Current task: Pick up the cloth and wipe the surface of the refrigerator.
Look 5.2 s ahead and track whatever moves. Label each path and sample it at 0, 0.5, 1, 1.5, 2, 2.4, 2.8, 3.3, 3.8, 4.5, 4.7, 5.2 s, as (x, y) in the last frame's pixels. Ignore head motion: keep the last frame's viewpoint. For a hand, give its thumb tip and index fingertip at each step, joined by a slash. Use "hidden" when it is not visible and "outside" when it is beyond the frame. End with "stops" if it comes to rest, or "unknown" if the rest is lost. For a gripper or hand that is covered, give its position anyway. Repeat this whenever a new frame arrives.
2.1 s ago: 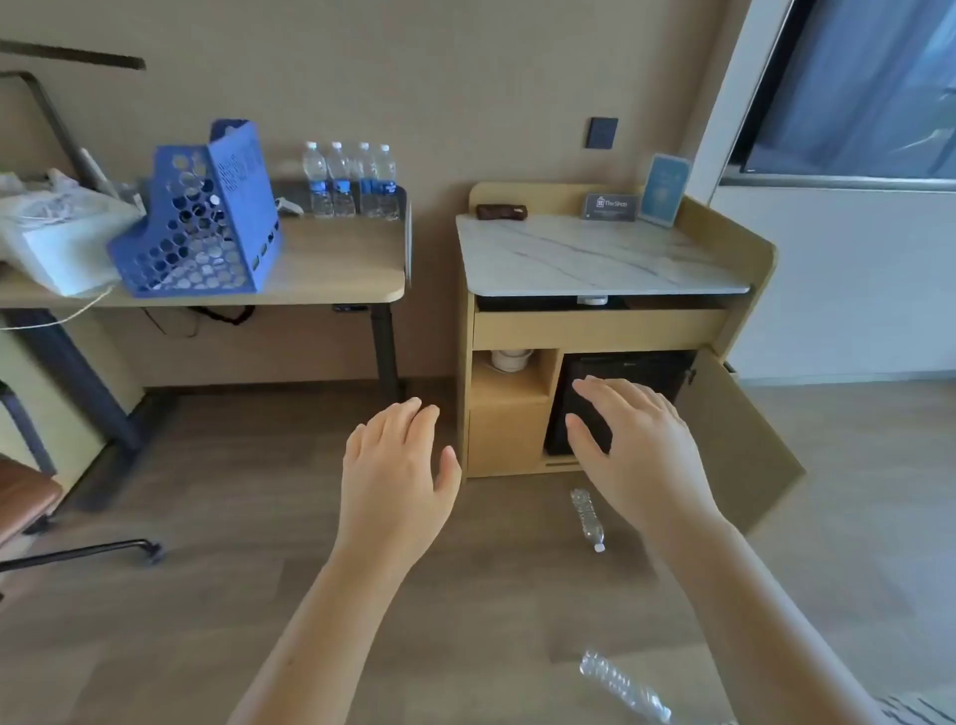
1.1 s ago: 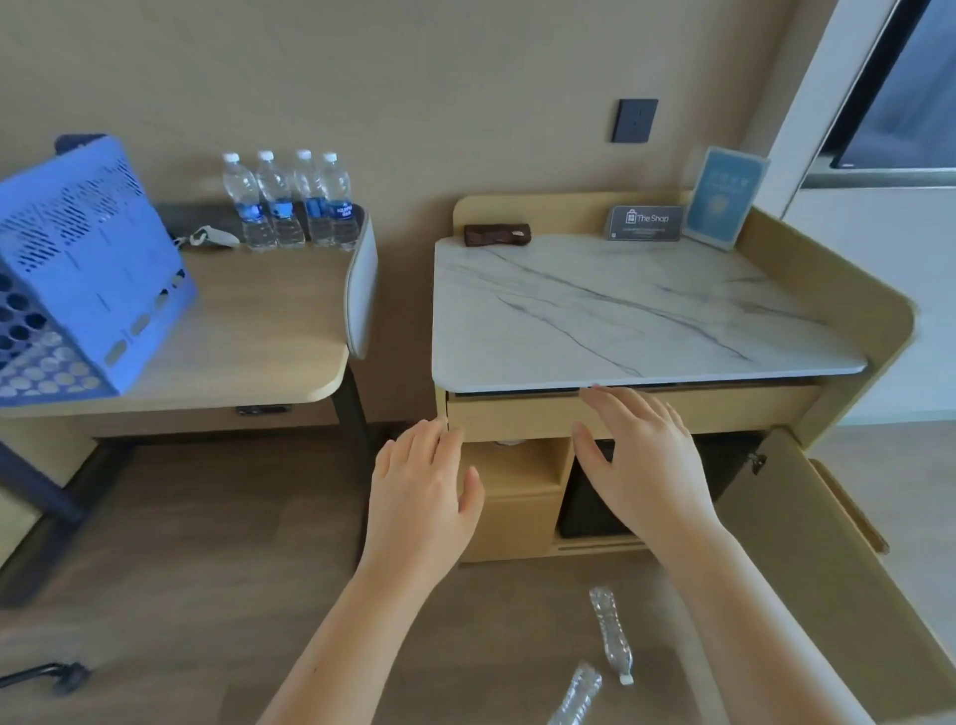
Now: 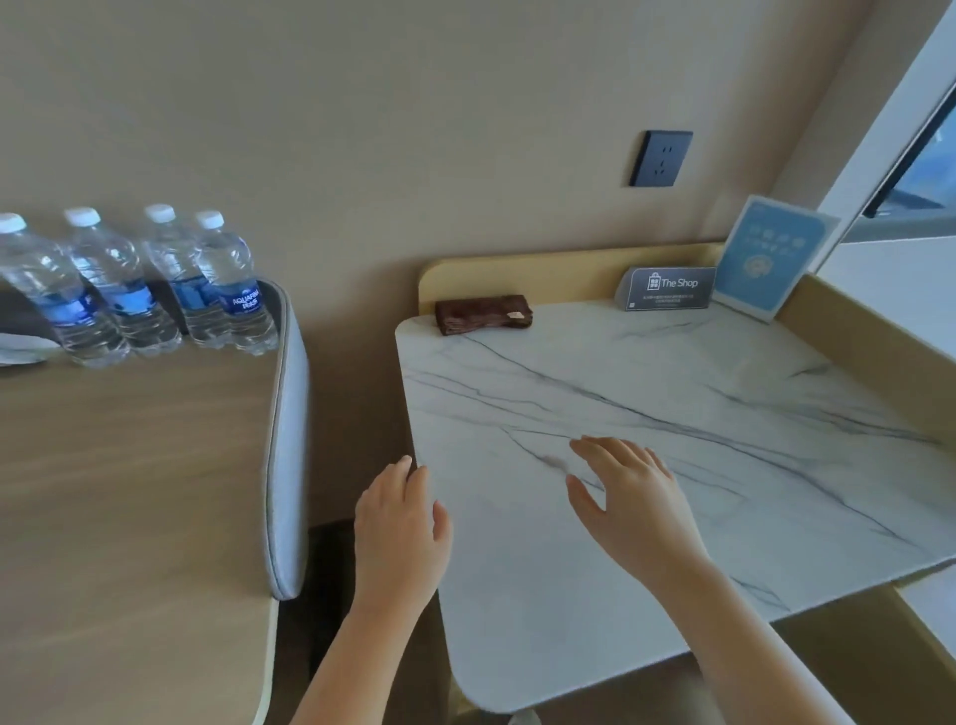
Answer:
folded brown cloth: (484, 314) (484, 314) (484, 314) (482, 311) (494, 331) (517, 370) (520, 374) (517, 380) (545, 425) (635, 615) (711, 711) outside
left hand: (433, 518)/(422, 487) (458, 417)/(448, 394) (457, 403)/(439, 384) (456, 404)/(437, 386) (454, 403)/(438, 387) (453, 405)/(436, 387) (454, 405)/(438, 388) (453, 403)/(438, 388) (469, 450)/(452, 426) (528, 587)/(518, 547) (567, 631)/(563, 587) outside/(709, 700)
right hand: (575, 483)/(576, 451) (536, 359)/(533, 341) (483, 325)/(476, 307) (461, 325)/(453, 298) (473, 341)/(461, 308) (488, 381)/(486, 342) (478, 368)/(470, 335) (476, 386)/(467, 343) (504, 410)/(498, 370) (599, 567)/(623, 501) (670, 647)/(708, 572) outside

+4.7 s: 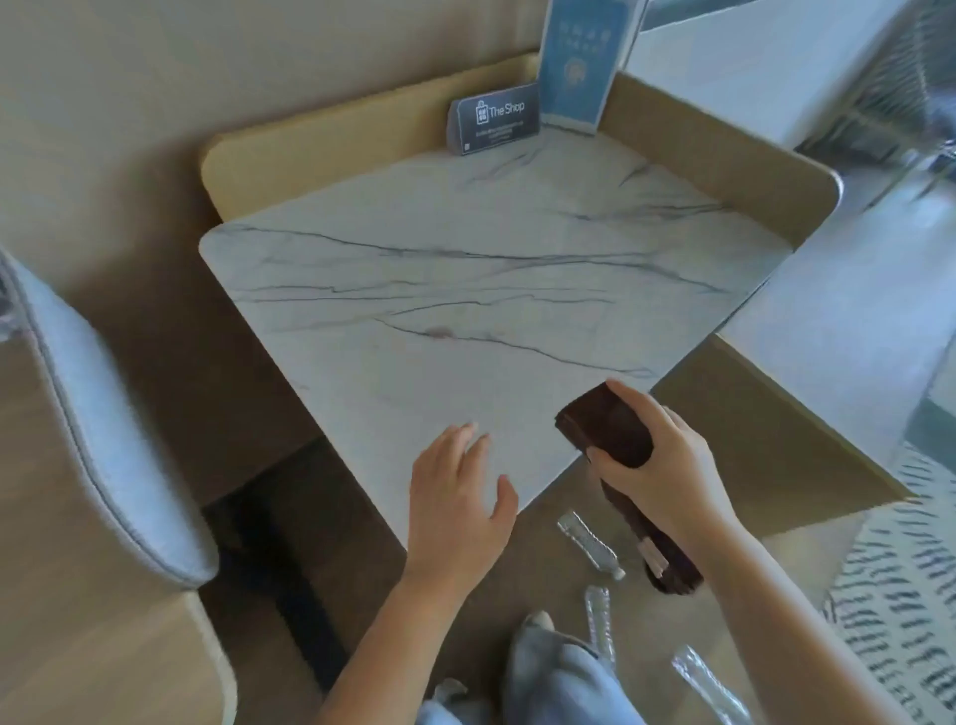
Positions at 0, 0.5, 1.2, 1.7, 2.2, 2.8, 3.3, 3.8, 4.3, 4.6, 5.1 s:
folded brown cloth: (630, 481) (809, 571) outside outside (893, 444) (731, 409) (623, 438) (596, 428) (599, 421) (596, 425) (568, 463)
left hand: (504, 477)/(488, 443) (634, 516)/(628, 474) (859, 638)/(834, 581) (788, 489)/(769, 449) (726, 449)/(716, 414) (637, 476)/(622, 449) (561, 472)/(545, 453) (540, 456)/(526, 455) (550, 447)/(552, 443) (549, 455)/(551, 444) (546, 452)/(534, 452)
right hand: (591, 450)/(606, 376) (760, 526)/(802, 451) outside (931, 486)/outside (847, 415)/(864, 356) (705, 399)/(710, 353) (609, 436)/(622, 404) (590, 424)/(610, 403) (597, 414)/(621, 399) (587, 420)/(614, 401) (558, 460)/(570, 439)

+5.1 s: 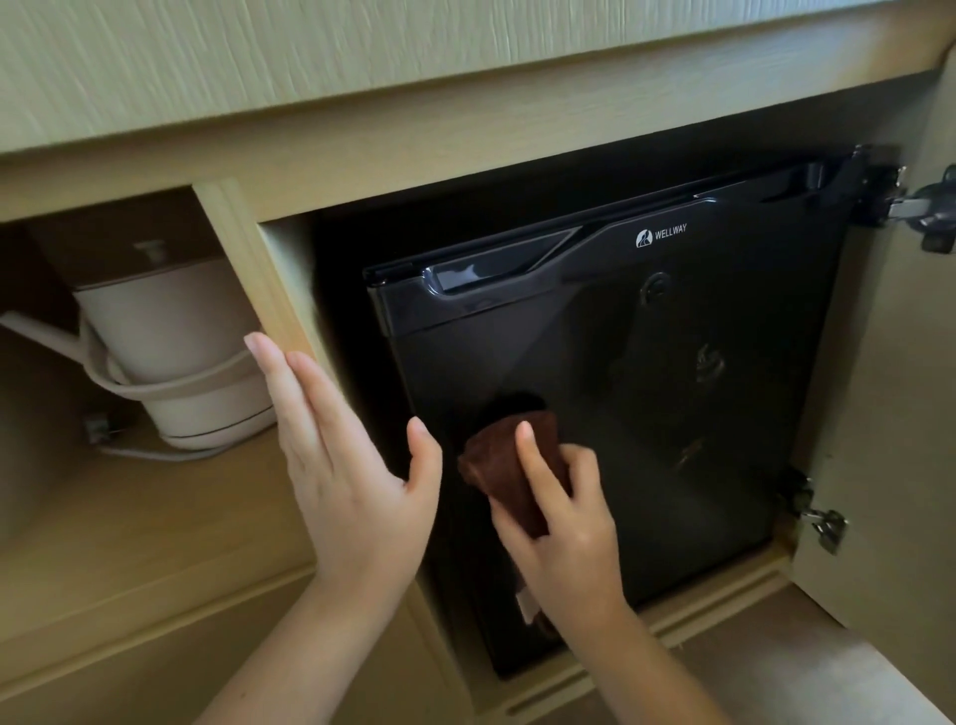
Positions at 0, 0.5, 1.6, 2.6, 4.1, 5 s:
folded brown cloth: (523, 508) (494, 516) (460, 516) (499, 479) (635, 411) (718, 346)
left hand: (405, 412)/(293, 347) (410, 419)/(307, 355) (341, 431)/(289, 350) (349, 433)/(293, 342) (568, 295)/(549, 236) (691, 244)/(685, 200)
right hand: (493, 493)/(523, 415) (461, 516)/(478, 426) (435, 515)/(436, 430) (470, 451)/(508, 366) (595, 378)/(661, 298) (670, 319)/(741, 231)

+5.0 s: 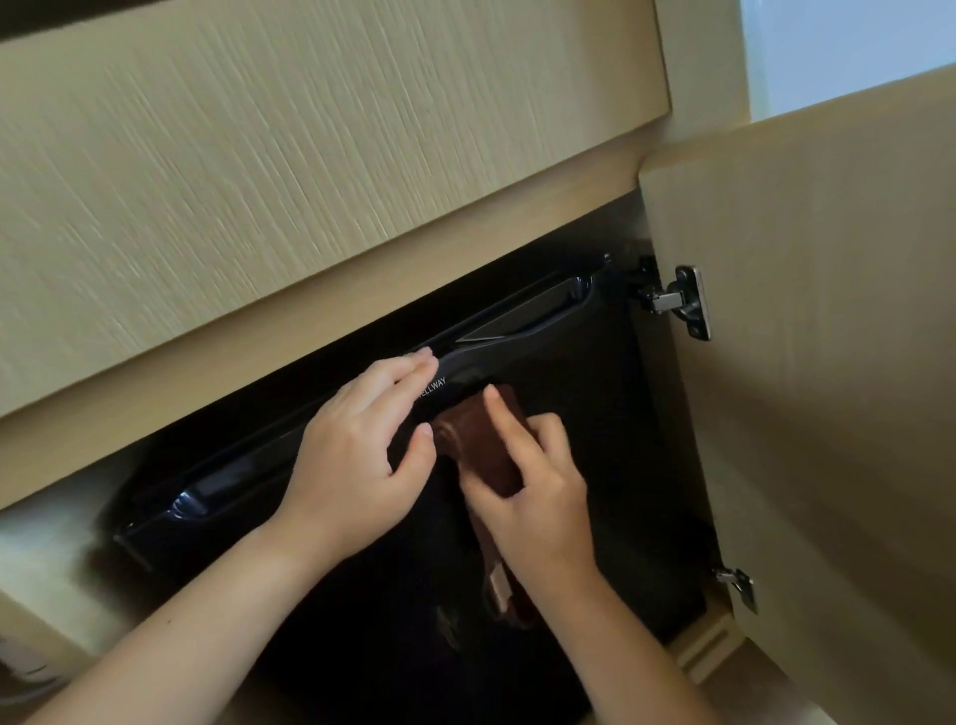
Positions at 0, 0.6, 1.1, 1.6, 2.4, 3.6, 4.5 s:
folded brown cloth: (493, 493) (562, 443) (559, 482) (586, 506) (582, 498) (546, 552) (589, 485)
left hand: (428, 413)/(436, 357) (427, 416)/(437, 353) (434, 422)/(440, 352) (443, 431)/(442, 355) (442, 434)/(439, 353) (443, 435)/(437, 354) (460, 442)/(441, 356)
right hand: (455, 467)/(485, 381) (542, 390)/(593, 322) (535, 448)/(570, 378) (561, 466)/(595, 406) (567, 451)/(613, 395) (522, 515)/(538, 462) (574, 427)/(607, 374)

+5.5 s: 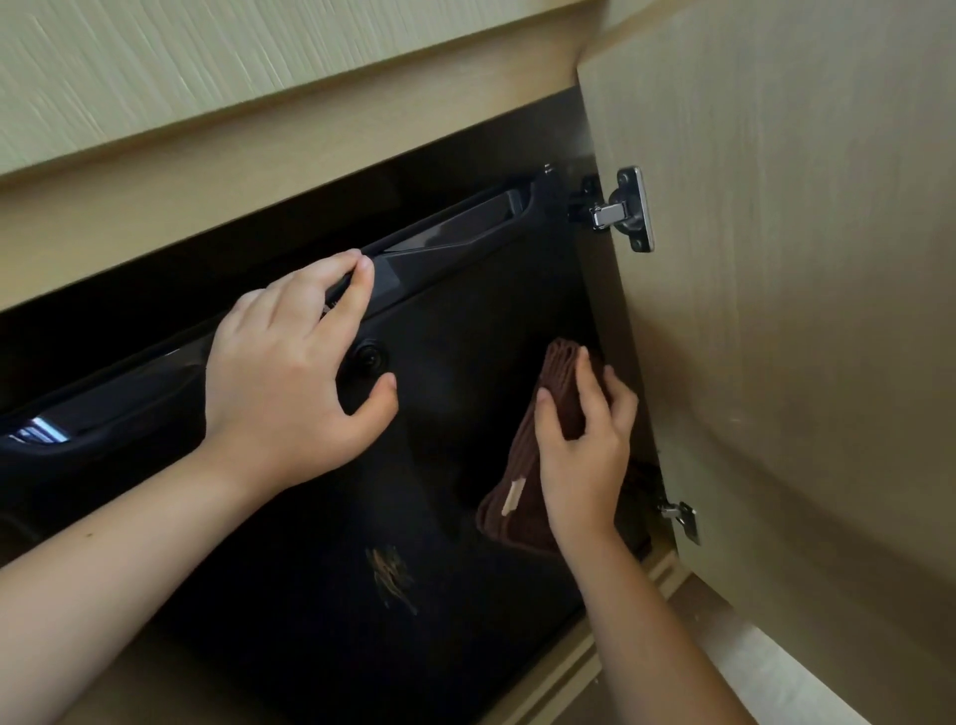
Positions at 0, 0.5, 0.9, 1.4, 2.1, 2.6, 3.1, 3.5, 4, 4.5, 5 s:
folded brown cloth: (545, 451) (463, 515) (417, 549) (399, 567) (381, 639) (293, 652) (341, 619) (399, 585) (427, 589) (440, 563) (443, 615)
left hand: (388, 362)/(362, 264) (312, 517)/(306, 416) (225, 621)/(149, 520) (213, 653)/(51, 588) outside/(185, 661) outside/(170, 679) outside/(175, 658) (297, 676)/(145, 609) (324, 677)/(169, 598) stops
right hand: (541, 393)/(577, 346) (439, 456)/(467, 394) (392, 495)/(401, 429) (369, 512)/(365, 449) (352, 589)/(345, 523) (270, 641)/(249, 574) (317, 602)/(302, 539) (370, 555)/(368, 492) (402, 558)/(401, 496) (418, 527)/(419, 467) (421, 562)/(423, 504)

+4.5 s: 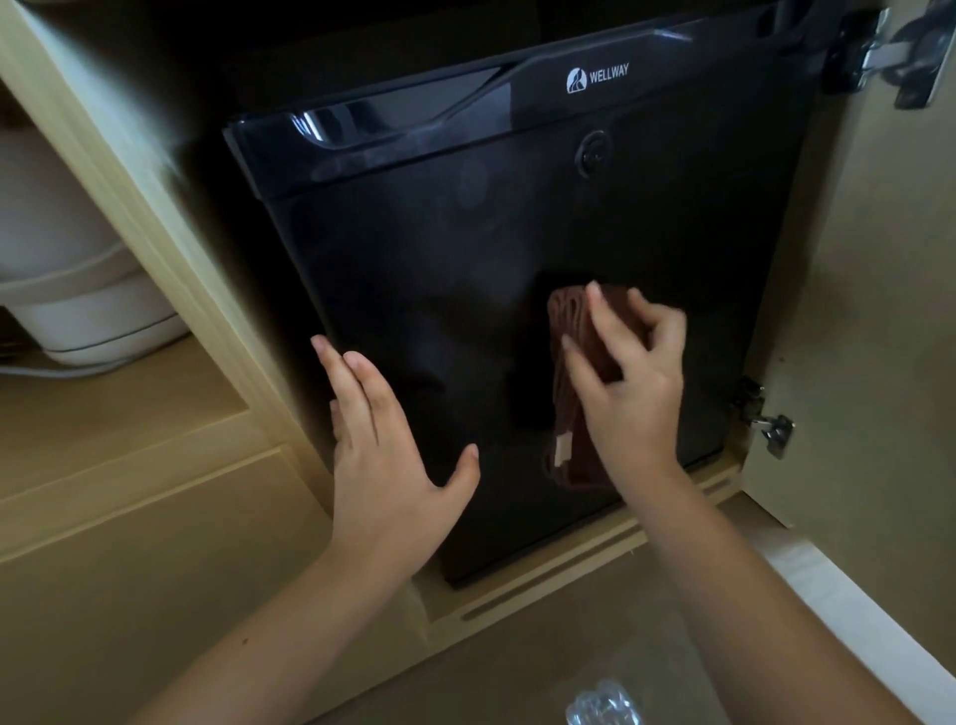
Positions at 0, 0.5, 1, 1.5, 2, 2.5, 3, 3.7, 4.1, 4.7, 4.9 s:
folded brown cloth: (593, 384) (584, 429) (578, 490) (615, 460) (624, 427) (668, 428) (719, 373) (656, 446) (598, 464) (566, 489) (536, 522)
left hand: (481, 443)/(358, 346) (479, 447)/(357, 346) (471, 443)/(360, 342) (495, 442)/(381, 355) (579, 380)/(568, 287) (640, 380)/(642, 309) (654, 374)/(659, 319) (651, 404)/(637, 350) (539, 463)/(475, 380) (471, 507)/(376, 433) (470, 508)/(378, 433)
right hand: (573, 350)/(597, 289) (564, 385)/(591, 326) (549, 465)/(552, 407) (589, 440)/(593, 391) (603, 407)/(617, 361) (649, 390)/(676, 346) (718, 329)/(756, 294) (669, 394)/(692, 371) (598, 417)/(624, 383) (574, 437)/(598, 412) (531, 470)/(555, 432)

